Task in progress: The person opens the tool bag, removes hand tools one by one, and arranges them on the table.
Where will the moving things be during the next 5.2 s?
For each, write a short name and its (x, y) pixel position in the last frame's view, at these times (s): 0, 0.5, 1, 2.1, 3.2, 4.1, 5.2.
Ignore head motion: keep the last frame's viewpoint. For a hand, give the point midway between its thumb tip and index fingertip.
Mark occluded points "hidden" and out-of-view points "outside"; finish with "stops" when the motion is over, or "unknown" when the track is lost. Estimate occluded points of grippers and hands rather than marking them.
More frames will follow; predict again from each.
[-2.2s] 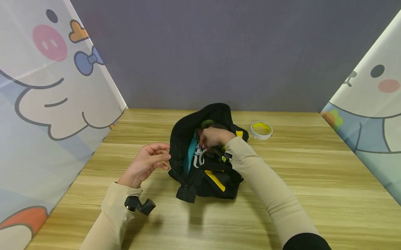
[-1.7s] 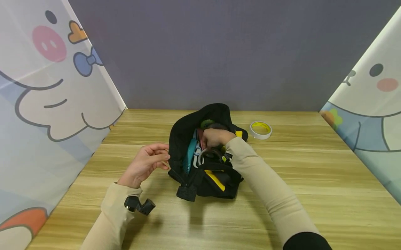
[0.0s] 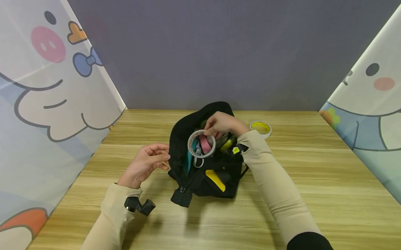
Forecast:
white tape roll with red-printed core: (201, 144) (204, 134) (210, 124) (249, 118) (282, 114) (283, 126) (284, 132)
right hand: (204, 135) (209, 124) (218, 114) (261, 110) (298, 114) (297, 127) (301, 129)

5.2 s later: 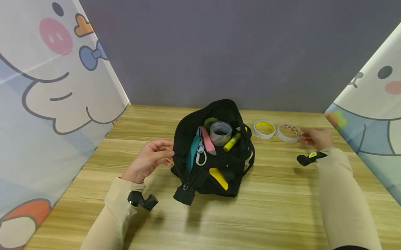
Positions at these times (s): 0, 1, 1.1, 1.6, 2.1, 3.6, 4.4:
right hand: (306, 130) (261, 102) (254, 100) (221, 102) (207, 120) (234, 137) (230, 144)

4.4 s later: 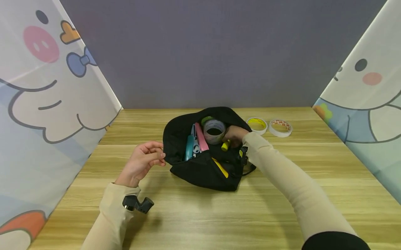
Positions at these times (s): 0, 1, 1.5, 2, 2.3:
yellow glue stick: (226, 144) (219, 130) (216, 126) (212, 125) (214, 117)
right hand: (225, 142) (218, 131) (215, 128) (211, 125) (212, 115)

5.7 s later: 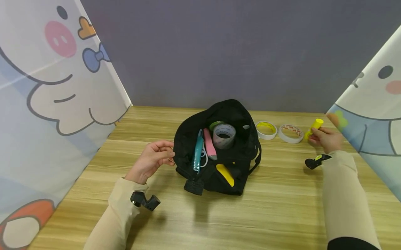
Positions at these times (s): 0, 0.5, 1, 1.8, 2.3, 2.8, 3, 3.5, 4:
right hand: (318, 129) (319, 130) (326, 128) (260, 113) (223, 110) (215, 127) (216, 134) (219, 137) unknown

